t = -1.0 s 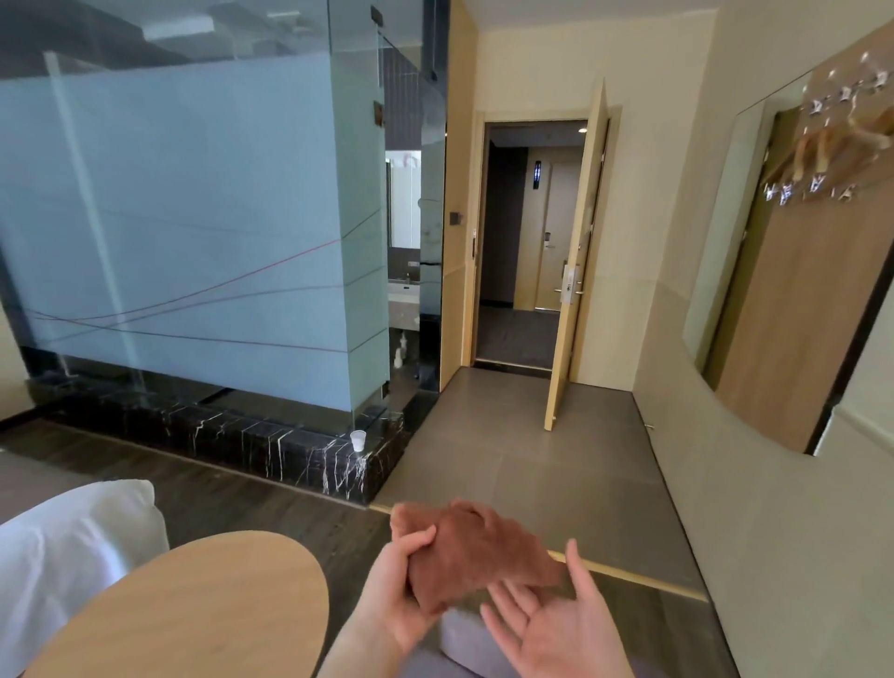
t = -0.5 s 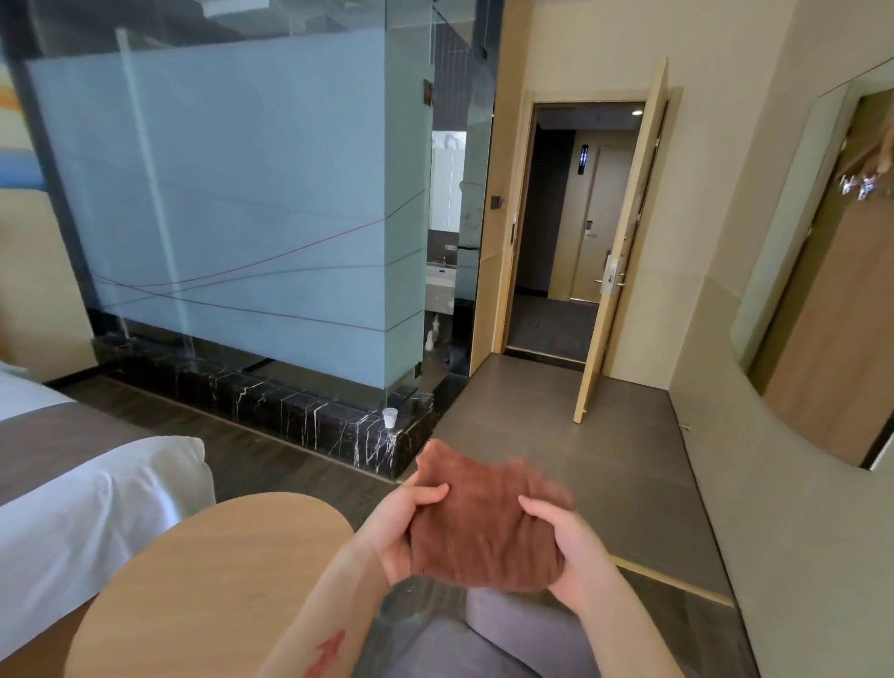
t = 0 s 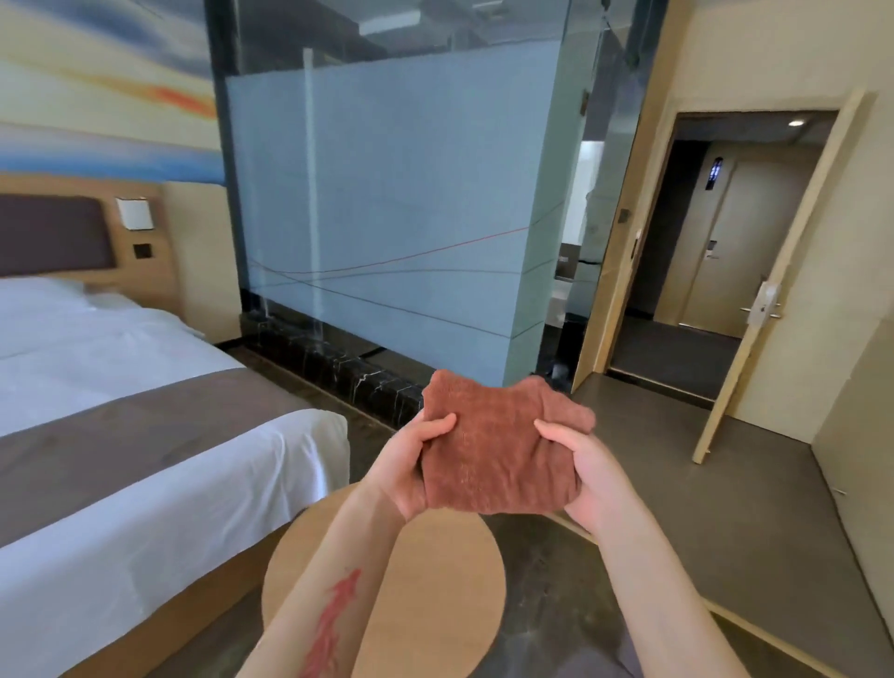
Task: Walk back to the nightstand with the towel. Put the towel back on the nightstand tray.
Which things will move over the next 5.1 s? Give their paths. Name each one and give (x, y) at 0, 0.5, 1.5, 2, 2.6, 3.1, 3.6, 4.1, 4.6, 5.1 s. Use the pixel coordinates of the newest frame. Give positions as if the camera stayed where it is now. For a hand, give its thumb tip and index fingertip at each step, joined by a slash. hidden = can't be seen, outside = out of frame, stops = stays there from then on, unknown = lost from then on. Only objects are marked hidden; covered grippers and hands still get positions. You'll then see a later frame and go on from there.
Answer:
brown folded towel: (500, 445) outside hidden outside outside outside outside outside outside outside
left hand: (463, 423)/(471, 399) outside unknown
right hand: (528, 424)/(526, 413) outside outside outside outside outside outside outside outside outside

